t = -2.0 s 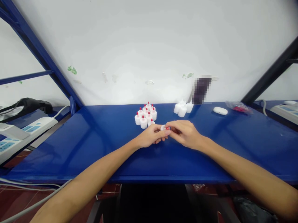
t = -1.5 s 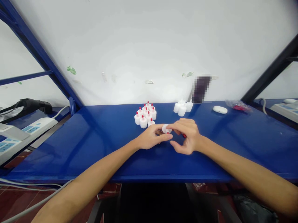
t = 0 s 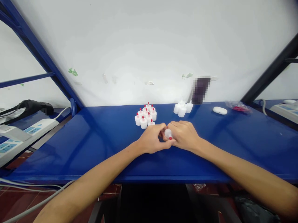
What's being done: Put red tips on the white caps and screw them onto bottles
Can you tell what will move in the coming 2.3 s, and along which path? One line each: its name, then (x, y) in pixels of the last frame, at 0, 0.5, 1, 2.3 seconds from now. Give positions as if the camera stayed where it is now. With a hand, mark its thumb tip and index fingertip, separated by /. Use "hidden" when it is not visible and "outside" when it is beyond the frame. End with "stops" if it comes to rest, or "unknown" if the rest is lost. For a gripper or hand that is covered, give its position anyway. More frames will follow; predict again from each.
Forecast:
white nozzle cap: (168, 133) (157, 118) (154, 118) (150, 118)
small red tip: (170, 138) (152, 120) (150, 115) hidden
left hand: (174, 142)/(165, 136) (152, 120)/(153, 116) (149, 117)/(150, 115) (148, 117)/(149, 116)
right hand: (166, 133)/(171, 133) (169, 125)/(171, 126) (189, 108)/(189, 110) (187, 110)/(182, 108)

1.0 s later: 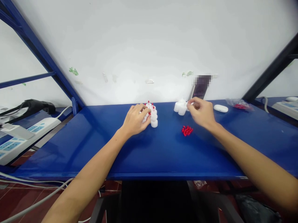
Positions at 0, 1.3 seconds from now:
right hand: (188, 106)/(188, 108) (186, 109)/(182, 106)

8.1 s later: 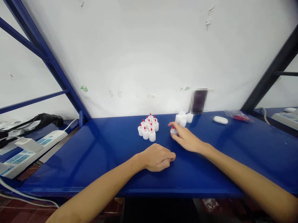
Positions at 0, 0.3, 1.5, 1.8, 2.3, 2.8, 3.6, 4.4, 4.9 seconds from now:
white nozzle cap: (174, 131) (165, 139) (159, 133) stops
small red tip: (174, 128) (165, 135) (159, 129) stops
white nozzle cap: hidden hidden (184, 119) (174, 130) (173, 137) stops
small red tip: hidden hidden hidden hidden hidden hidden (192, 139) (180, 129) (171, 134)
left hand: (169, 161)/(170, 164) (172, 154)/(169, 159) (170, 149)/(174, 145) (170, 150)/(174, 144) (173, 149)/(175, 154) (173, 153)/(171, 156) (172, 150)/(161, 157) (172, 151)/(177, 143) (171, 151)/(175, 145)
right hand: (173, 134)/(169, 128) (169, 130)/(168, 128) (185, 118)/(185, 118) (177, 127)/(177, 128) (185, 134)/(191, 136) (189, 137)/(193, 140) (194, 140)/(193, 140) (181, 130)/(180, 129) (174, 136)/(171, 136)

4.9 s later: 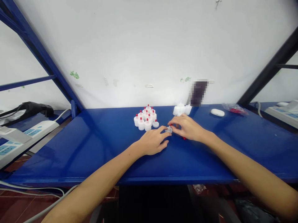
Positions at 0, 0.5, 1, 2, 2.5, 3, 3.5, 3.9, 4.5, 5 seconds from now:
white nozzle cap: (169, 130) (169, 131) (169, 129) (170, 126) (175, 121) (181, 118) (182, 117) (187, 117) (174, 118) (157, 120)
small red tip: (169, 125) (169, 126) (169, 124) (170, 120) (175, 115) (179, 113) (184, 110) (180, 112) (175, 113) (158, 115)
left hand: (168, 142)/(171, 136) (167, 141)/(170, 136) (162, 137)/(165, 137) (165, 134)/(164, 134) (166, 138)/(168, 139) (166, 140)/(167, 143) stops
right hand: (171, 127)/(168, 127) (171, 129)/(169, 128) (170, 132)/(163, 126) (167, 130)/(163, 116) (171, 121)/(167, 114) (175, 118)/(173, 117) (175, 118)/(181, 115) (181, 121)/(187, 119) (173, 123)/(170, 114) (156, 124)/(155, 118)

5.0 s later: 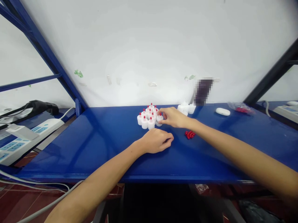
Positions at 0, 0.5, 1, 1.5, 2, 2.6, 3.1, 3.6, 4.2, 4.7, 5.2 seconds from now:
white nozzle cap: hidden hidden hidden (185, 110) (174, 123) (176, 120) (178, 121) (177, 123) (179, 125) stops
small red tip: hidden hidden hidden hidden hidden hidden hidden (178, 134) (172, 119) (175, 121) (178, 119)
left hand: (171, 141)/(170, 144) (171, 139)/(171, 141) (171, 140)/(174, 140) (176, 141)/(187, 132) (178, 141)/(187, 133) (176, 141)/(183, 132) (180, 140)/(189, 130) (177, 136)/(179, 135) (173, 119)/(171, 118) (176, 121)/(175, 120) (176, 127)/(179, 119)
right hand: (159, 123)/(158, 117) (171, 114)/(173, 113) (187, 110)/(187, 108) (187, 106)/(186, 107) (174, 118)/(175, 120) (177, 119)/(178, 120) (178, 120)/(179, 122) (178, 122)/(178, 122) (180, 122)/(180, 124) (176, 125)/(177, 129) (177, 123)/(183, 129)

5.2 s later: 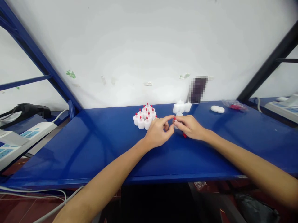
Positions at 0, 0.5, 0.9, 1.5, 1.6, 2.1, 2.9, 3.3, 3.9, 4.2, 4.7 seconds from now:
white nozzle cap: (176, 126) (177, 129) (178, 132) (178, 135) (179, 137) (180, 141) (169, 110) (156, 116) stops
small red tip: (175, 118) (176, 122) (174, 127) (176, 129) (177, 131) (178, 134) (171, 105) (165, 108) (159, 113) stops
left hand: (173, 127)/(175, 118) (177, 133)/(172, 124) (181, 138)/(170, 126) (186, 141)/(172, 131) (187, 144)/(173, 133) (189, 149)/(172, 140) (179, 143)/(170, 145) (177, 145)/(168, 146) (177, 144)/(168, 146) (177, 144)/(168, 146) (176, 143)/(170, 144)
right hand: (173, 122)/(180, 128) (170, 134)/(175, 133) (170, 139)/(179, 136) (171, 140)/(184, 141) (172, 143)/(185, 143) (175, 148)/(187, 147) (167, 111)/(170, 114) (153, 118)/(159, 118) (157, 120)/(160, 118) (154, 123)/(159, 118) (180, 108)/(186, 111)

